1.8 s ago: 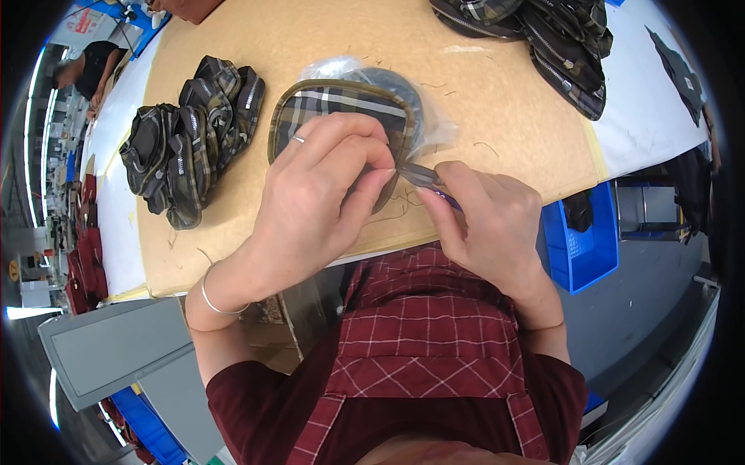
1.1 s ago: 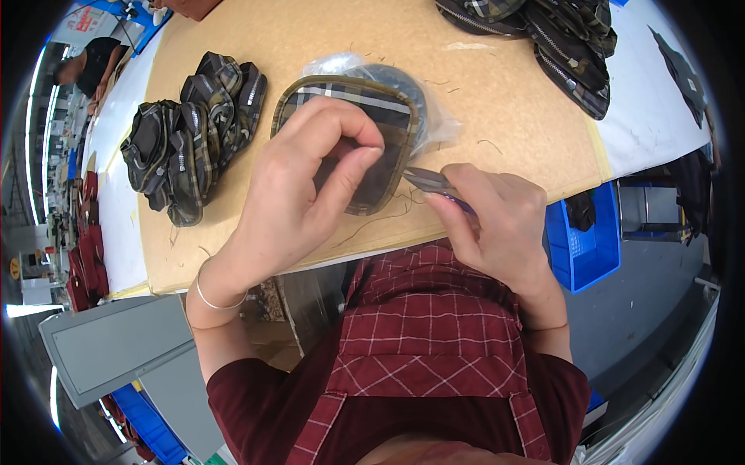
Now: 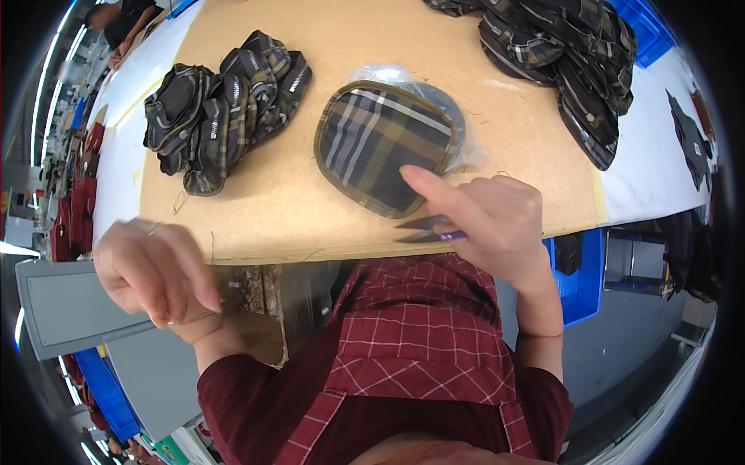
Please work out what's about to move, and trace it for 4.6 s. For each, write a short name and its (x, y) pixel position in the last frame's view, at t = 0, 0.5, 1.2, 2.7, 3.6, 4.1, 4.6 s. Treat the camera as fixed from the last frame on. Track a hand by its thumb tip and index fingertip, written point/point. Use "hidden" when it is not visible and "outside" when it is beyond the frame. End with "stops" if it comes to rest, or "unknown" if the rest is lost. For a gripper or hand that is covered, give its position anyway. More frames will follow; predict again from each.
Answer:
purple-handled thread snips: (435, 229) (560, 148) (546, 116) (593, 134) (513, 175) (469, 171) (471, 181)
olive plaid zipper pouch: (385, 149) (446, 101) (444, 106) hidden hidden hidden hidden
olive plaid zipper pouch: (209, 146) (209, 146) (209, 146) hidden (405, 94) (386, 121) (388, 136)
left hand: (167, 283)/(172, 281) (153, 214)/(123, 184) (347, 115)/(352, 79) (219, 130)/(191, 107) (400, 134)/(395, 115) (396, 143)/(410, 104) (386, 162)/(424, 123)
right hand: (449, 213)/(425, 174) (505, 128)/(509, 127) (500, 117)/(505, 83) (576, 128)/(589, 92) (494, 182)/(507, 153) (460, 183)/(476, 165) (463, 198)/(479, 179)

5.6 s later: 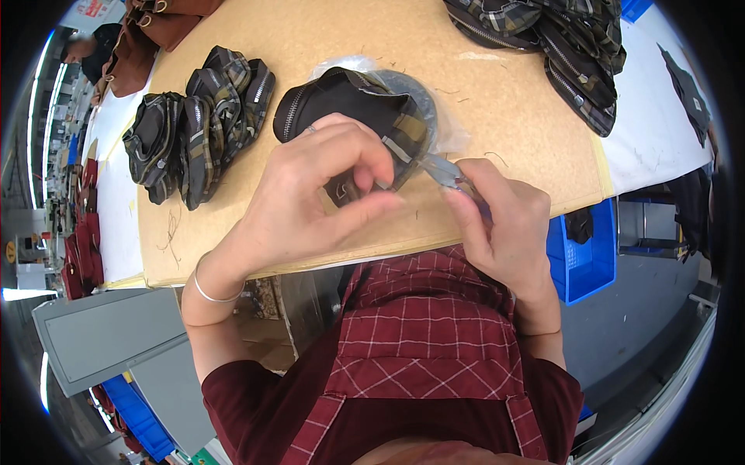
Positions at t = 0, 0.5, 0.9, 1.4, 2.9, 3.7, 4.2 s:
purple-handled thread snips: (449, 176) (444, 187) (445, 186) (447, 185) (457, 176) (443, 181) (417, 221)
left hand: (384, 208)/(378, 183) (381, 196)/(403, 140) (381, 196)/(402, 140) (381, 198)/(401, 140) (383, 178)/(399, 142) (401, 164)/(398, 150) (397, 151)/(388, 146)

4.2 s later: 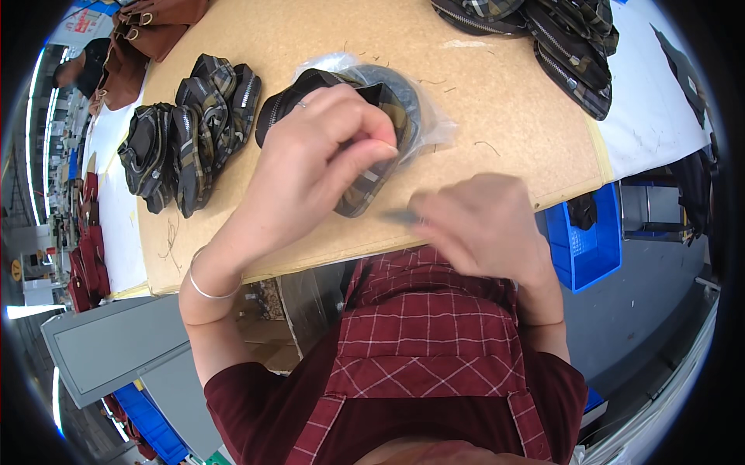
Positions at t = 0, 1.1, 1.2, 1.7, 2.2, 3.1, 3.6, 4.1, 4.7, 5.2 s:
purple-handled thread snips: (407, 216) (415, 173) (410, 167) (441, 171) (406, 237) (488, 136) (439, 169) (437, 179) (432, 170) (429, 172)
left hand: (382, 147)/(372, 142) (361, 155)/(350, 151) (364, 156)/(356, 152) (387, 157)/(373, 148) (385, 152)/(369, 153) (386, 160)/(387, 117) (376, 171)/(370, 157) (373, 174)/(360, 163) (378, 185)/(364, 170) (381, 184)/(364, 174)
right hand: (415, 221)/(429, 205) (415, 192)/(434, 169) (421, 188)/(435, 170) (430, 186)/(443, 169) (408, 239)/(422, 218) (440, 145)/(448, 144) (426, 182)/(454, 171) (429, 188)/(457, 183) (428, 185)/(459, 185) (425, 185)/(457, 190)

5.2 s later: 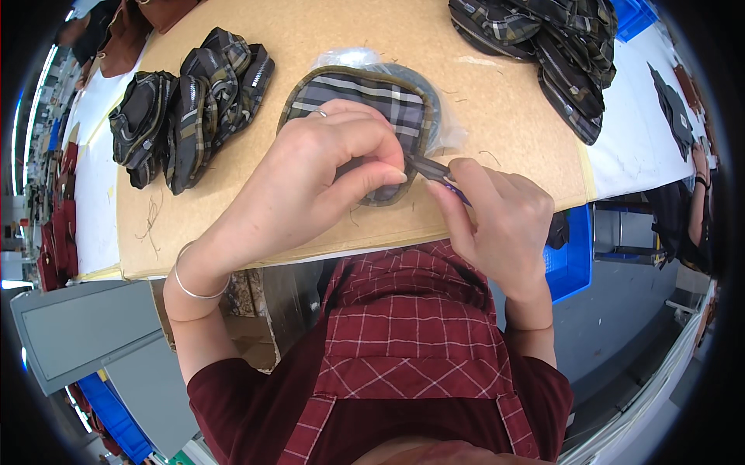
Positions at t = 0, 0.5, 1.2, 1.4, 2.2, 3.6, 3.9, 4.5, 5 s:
purple-handled thread snips: (438, 173) (443, 175) (451, 183) (445, 180) (445, 188) (543, 139) (533, 111) (472, 105) hidden
olive plaid zipper pouch: (356, 130) (358, 130) (359, 130) (357, 129) (356, 129) (398, 127) (405, 96) (398, 115) (405, 116)
left hand: (395, 178)/(380, 167) (395, 183)/(380, 174) (386, 171)/(379, 161) (386, 176)/(390, 149) (392, 171)/(392, 163) (276, 172)/(233, 57) (361, 120)/(365, 44) (359, 83)/(358, 55) (376, 86)/(365, 80)
right hand: (433, 184)/(462, 192) (436, 186)/(464, 190) (442, 190)/(470, 194) (436, 190)/(462, 191) (435, 194)/(465, 203) (470, 136)/(483, 104) (475, 98)/(475, 97) (447, 108)/(467, 115) (452, 67)/(466, 65)

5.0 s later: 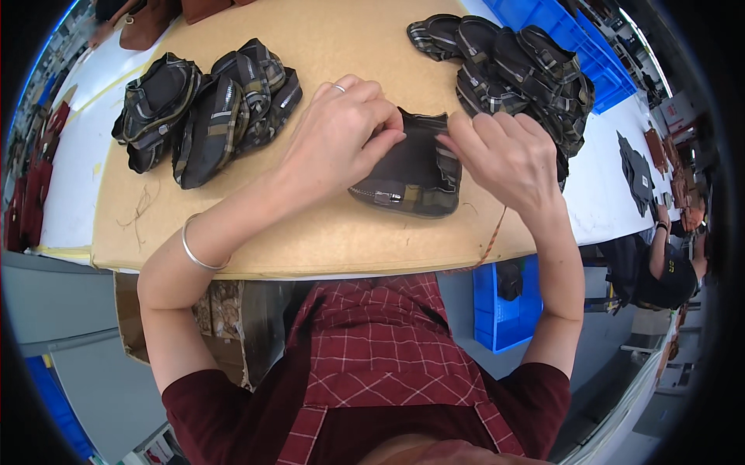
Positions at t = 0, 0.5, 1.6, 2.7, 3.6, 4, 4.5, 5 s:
purple-handled thread snips: hidden hidden (542, 72) (377, 66) (368, 69) (374, 64) (377, 63) (396, 51)
olive plaid zipper pouch: (407, 165) (409, 165) (543, 55) (534, 47) stops
right hand: (457, 132)/(469, 133) (460, 121)/(467, 124) (536, 71)/(543, 62) (382, 84)/(401, 78) (387, 84)/(392, 78) (393, 84)/(400, 78) (398, 84)/(397, 77) (415, 74)/(413, 66)

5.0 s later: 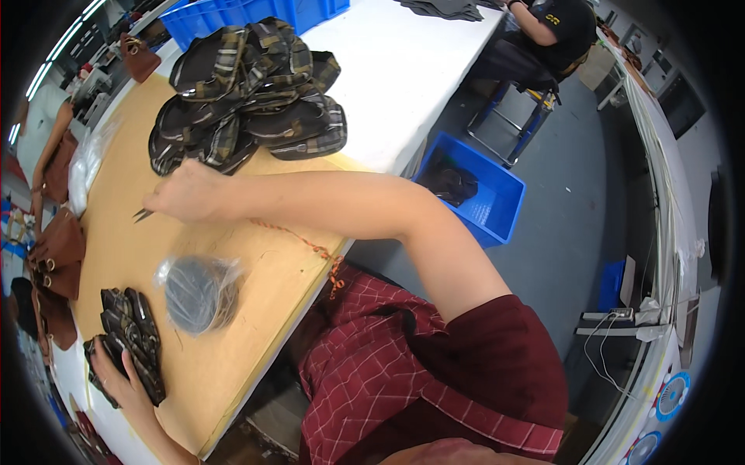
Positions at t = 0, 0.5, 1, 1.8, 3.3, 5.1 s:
purple-handled thread snips: (147, 212) (220, 207) (272, 220) (257, 225) (233, 261) (252, 315)
olive plaid zipper pouch: (105, 366) (103, 357) (81, 340) (193, 285) (181, 293) (183, 298)
left hand: (118, 352)/(98, 337) (107, 363)/(101, 362) (101, 369)/(93, 363) (216, 337)/(196, 329) (202, 318)/(194, 321) (239, 344)/(216, 340)
right hand: (170, 205)/(165, 201) (211, 219)/(209, 212) (258, 229)/(250, 236) (246, 249)/(238, 232) (220, 258)/(222, 253) (257, 319)/(256, 304)

